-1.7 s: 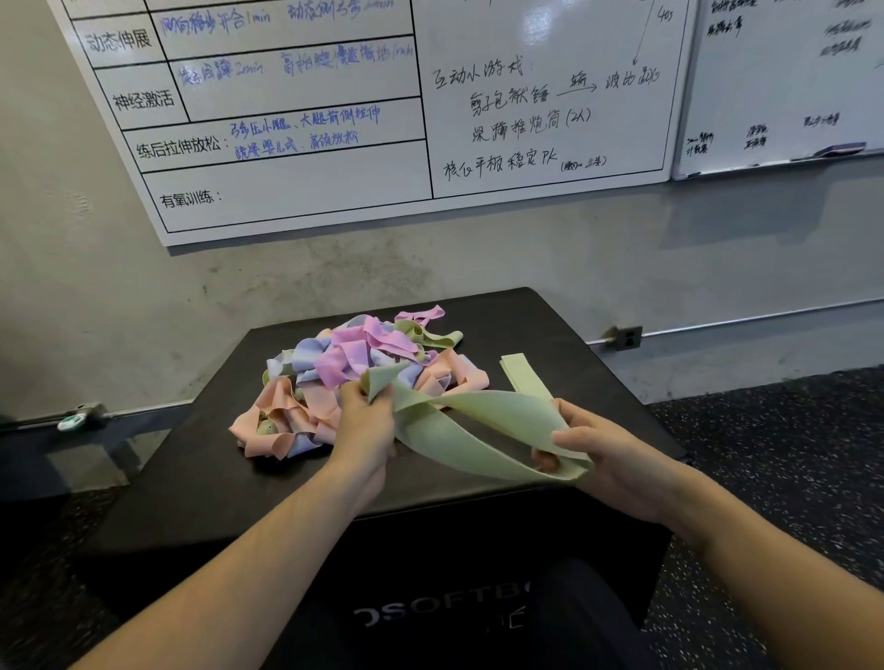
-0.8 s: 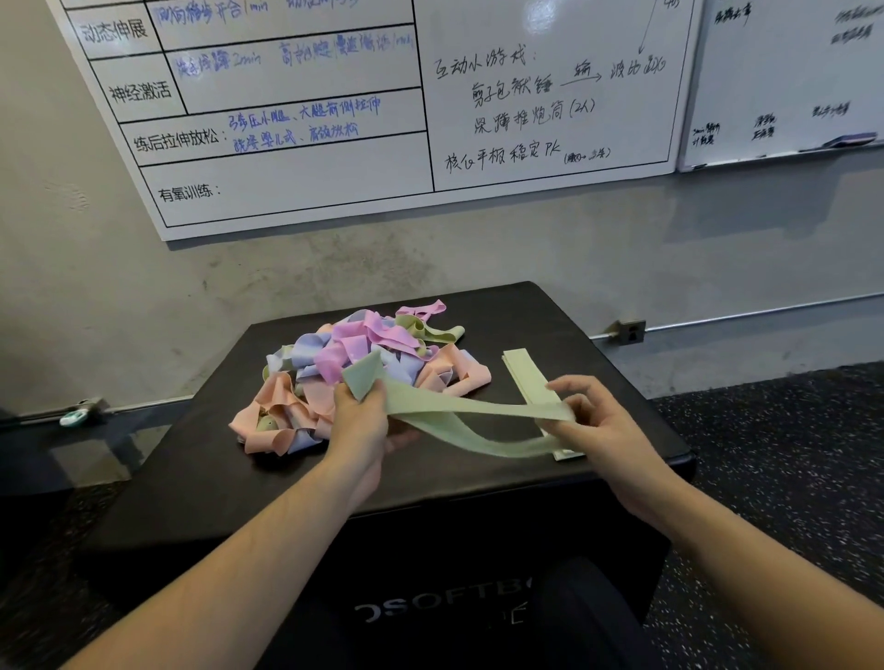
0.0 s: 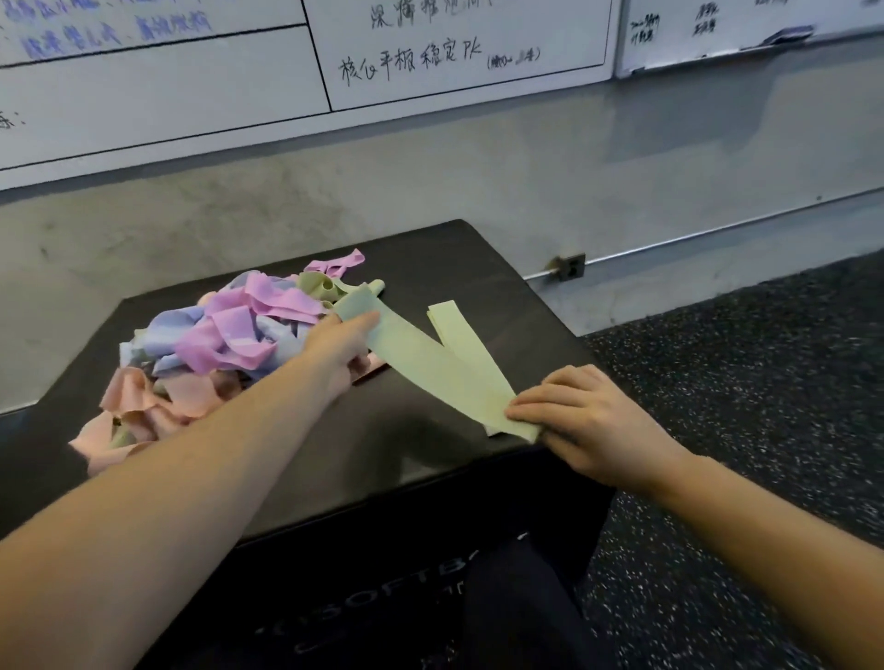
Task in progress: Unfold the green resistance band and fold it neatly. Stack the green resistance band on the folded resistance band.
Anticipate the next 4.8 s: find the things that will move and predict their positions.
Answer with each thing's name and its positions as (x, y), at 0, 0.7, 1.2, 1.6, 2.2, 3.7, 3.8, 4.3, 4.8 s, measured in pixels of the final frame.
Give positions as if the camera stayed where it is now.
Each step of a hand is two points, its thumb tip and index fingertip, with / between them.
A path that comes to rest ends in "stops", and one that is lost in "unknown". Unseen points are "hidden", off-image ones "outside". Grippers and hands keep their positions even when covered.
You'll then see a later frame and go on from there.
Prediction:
green resistance band: (435, 367) (474, 358) (477, 368) (483, 379) stops
green resistance band: (318, 286) (318, 286) (318, 286) (318, 286) (318, 286) (368, 280) (348, 295) (357, 309) (362, 362)
left hand: (376, 317)/(367, 316) (439, 293)/(429, 287) (440, 302)/(436, 290) (385, 353)/(393, 347) (316, 323)/(312, 310) (289, 329)/(304, 317) (292, 322)/(306, 305) (359, 343)/(319, 296) (321, 378)/(317, 368)
right hand: (537, 427)/(508, 411) (507, 419)/(498, 414) (510, 401)/(498, 389) (478, 378)/(463, 363) (366, 293)/(354, 286) (338, 249)/(353, 251) (348, 249)/(354, 256) (361, 291)/(373, 300) (345, 320)/(340, 339)

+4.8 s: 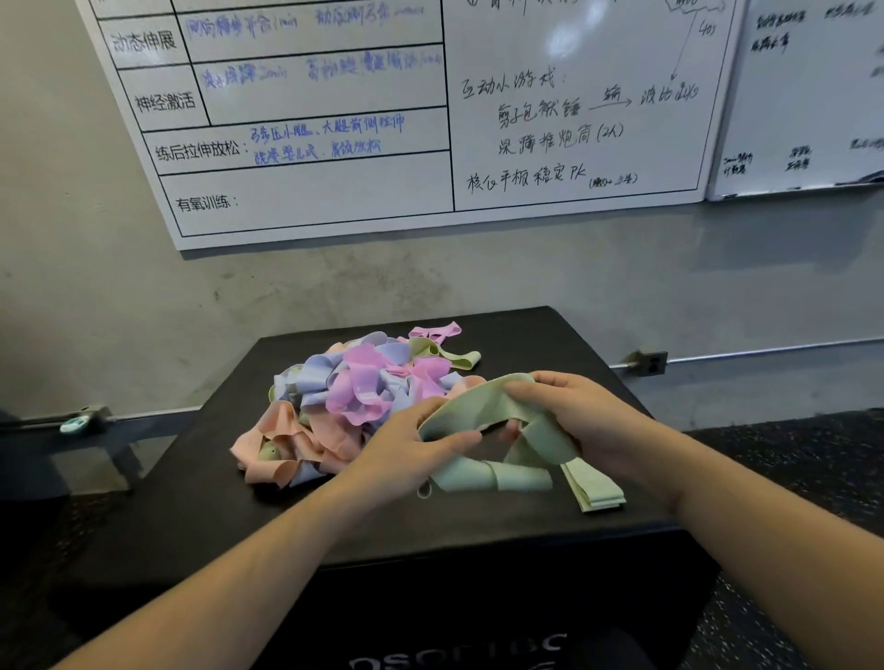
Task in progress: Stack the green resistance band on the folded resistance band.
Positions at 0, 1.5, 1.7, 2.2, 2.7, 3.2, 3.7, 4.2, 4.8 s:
green resistance band: (495, 421) (585, 541) (548, 501) (542, 523) (531, 516) (504, 479) (492, 471) (471, 469) (466, 468)
left hand: (481, 428)/(475, 420) (526, 418)/(513, 397) (496, 412)/(509, 409) (486, 413)/(495, 395) (517, 447)/(496, 391) (506, 399)/(503, 395) (458, 385)/(466, 384) (409, 398)/(404, 385) (374, 408)/(359, 394)
right hand: (503, 386)/(494, 401) (520, 403)/(505, 412) (528, 433)/(542, 426) (533, 438)/(521, 455) (546, 397)/(531, 397) (519, 410)/(506, 387) (523, 550)/(530, 561) (563, 513)/(565, 477) (587, 523)/(576, 494)

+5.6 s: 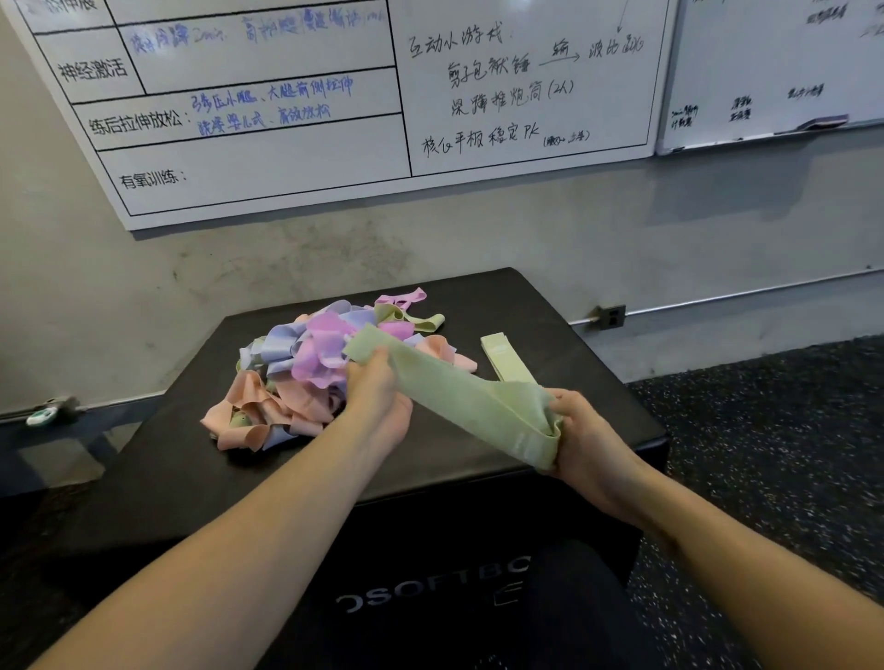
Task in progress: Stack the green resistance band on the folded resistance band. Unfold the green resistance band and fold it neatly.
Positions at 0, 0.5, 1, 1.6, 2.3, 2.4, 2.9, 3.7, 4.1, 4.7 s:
green resistance band: (459, 398) (504, 366) (514, 347) (520, 377) (526, 397) stops
green resistance band: (413, 319) (413, 319) (413, 319) (413, 319) (413, 319) (413, 319) (413, 319) (413, 319) (425, 297) (426, 333)
left hand: (403, 357)/(399, 340) (447, 320)/(453, 315) (469, 319)/(464, 312) (491, 333)/(485, 330) (470, 327)/(475, 324) (462, 333)/(461, 328) (422, 363)/(418, 354) (419, 365)/(419, 351) (410, 333)/(406, 316) (423, 319)/(422, 318)
right hand: (537, 410)/(504, 405) (570, 370)/(576, 384) (567, 383)/(565, 385) (542, 415)/(546, 415) (531, 391)/(529, 392) (519, 377)/(517, 380) (446, 325)/(437, 316) (425, 324)/(431, 318) (449, 297)/(449, 291) (442, 317)/(439, 308)

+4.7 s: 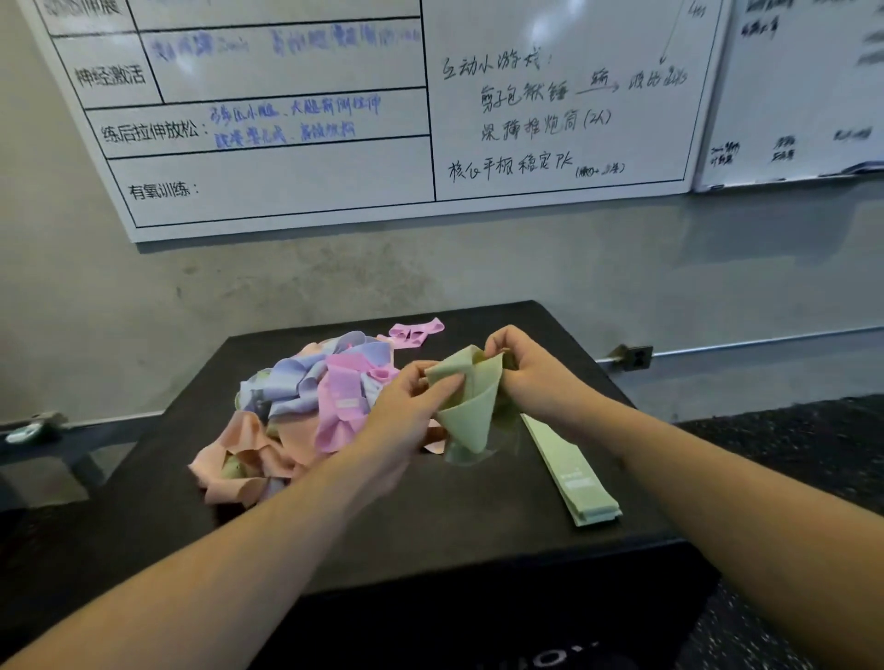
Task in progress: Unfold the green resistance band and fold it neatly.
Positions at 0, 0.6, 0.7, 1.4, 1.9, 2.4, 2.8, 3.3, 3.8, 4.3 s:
green resistance band: (467, 394) (438, 438) (438, 442) (484, 449) (470, 493) (487, 455) (492, 442) (543, 426) (555, 426) (555, 446)
left hand: (460, 374)/(457, 370) (426, 365)/(431, 369) (433, 365)/(436, 370) (460, 401)/(471, 393) (442, 377)/(457, 374) (427, 357)/(453, 359) (449, 367)/(453, 349) (487, 369)/(476, 352) (510, 366)/(500, 357) (514, 384)/(511, 374)
right hand: (481, 370)/(479, 361) (453, 376)/(461, 346) (441, 388)/(446, 346) (499, 362)/(497, 362) (463, 478)/(483, 423) (502, 477)/(514, 426) (558, 527)/(555, 466) (638, 529)/(617, 506) (624, 487)/(610, 479) (594, 512)/(584, 501)

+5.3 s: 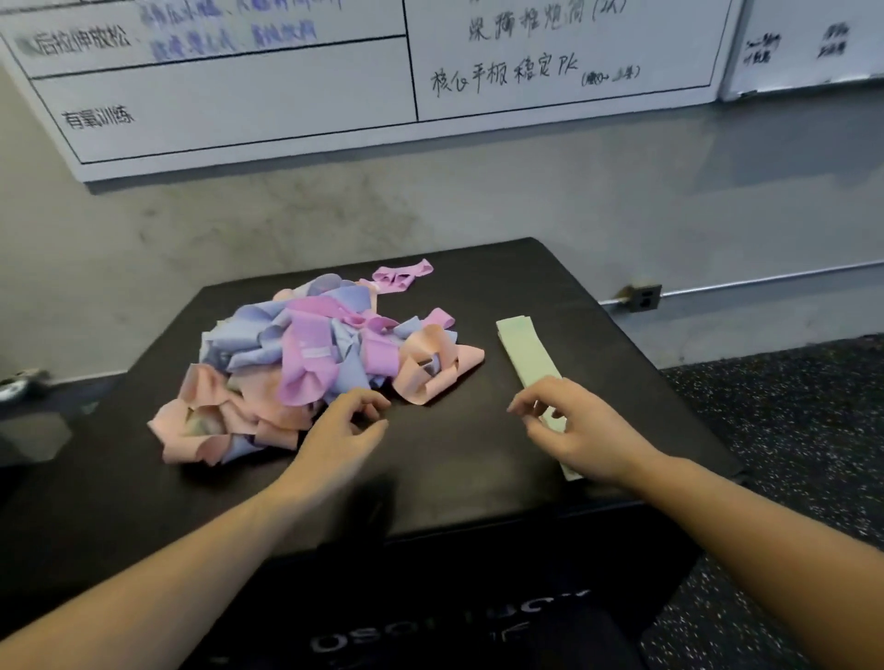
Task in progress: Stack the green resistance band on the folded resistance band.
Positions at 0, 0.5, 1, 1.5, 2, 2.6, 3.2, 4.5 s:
green resistance band: (200, 423) (200, 423) (200, 423) (200, 423) (219, 405) (254, 391) (268, 384) (130, 428)
green resistance band: hidden hidden hidden hidden (178, 422) (178, 422) (178, 422) (76, 381)
peach resistance band: (191, 419) (191, 419) (191, 419) (178, 414) (193, 380) (243, 353) (284, 340) (191, 409)
left hand: (381, 427)/(389, 411) (209, 482)/(209, 461) (195, 490)/(202, 469) (191, 487)/(176, 458) (187, 453)/(149, 420) (253, 413)/(243, 361) (270, 419)/(228, 374) (76, 393)/(84, 389)
right hand: (526, 424)/(511, 417) (369, 442)/(344, 437) (179, 446)/(160, 431) (193, 432)/(204, 428) (219, 372)/(217, 376) (264, 353)/(253, 349) (336, 336)/(335, 335) (160, 455)/(133, 400)

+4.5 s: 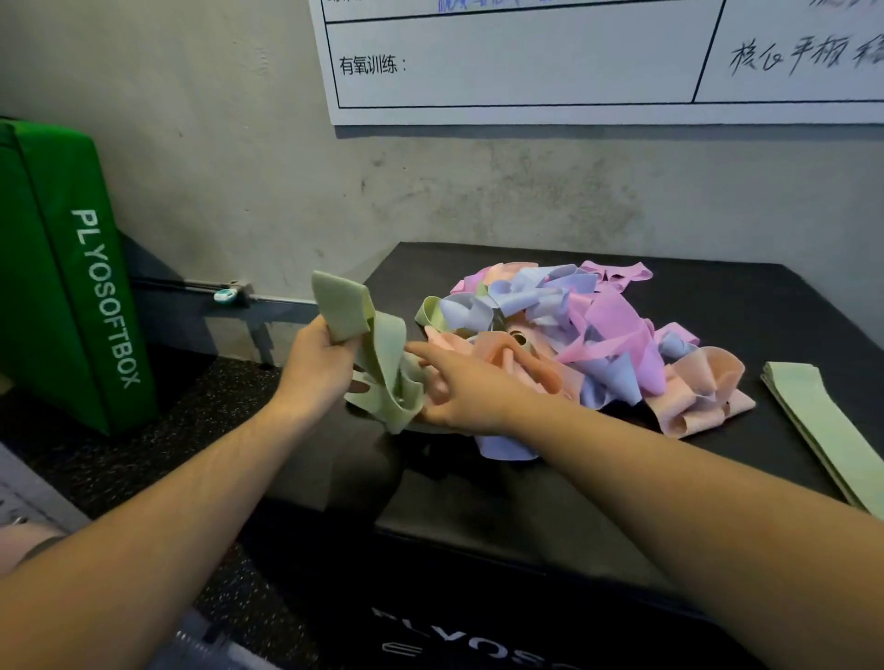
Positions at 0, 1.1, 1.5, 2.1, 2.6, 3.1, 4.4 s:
green resistance band: (387, 370) (403, 403) (482, 320) (655, 380) (742, 468) (815, 509) outside
green resistance band: (345, 311) (369, 346) (424, 420) (432, 391) (484, 455) stops
left hand: (357, 324)/(365, 322) (401, 398)/(406, 386) (422, 408)/(412, 368) (521, 436)/(490, 422) (597, 415)/(598, 428) (738, 414)/(799, 403) outside
right hand: (414, 408)/(397, 344) (390, 369)/(396, 378) (562, 270)/(534, 268) (736, 304)/(774, 320) (720, 368)/(708, 360) (842, 365)/(813, 340) outside

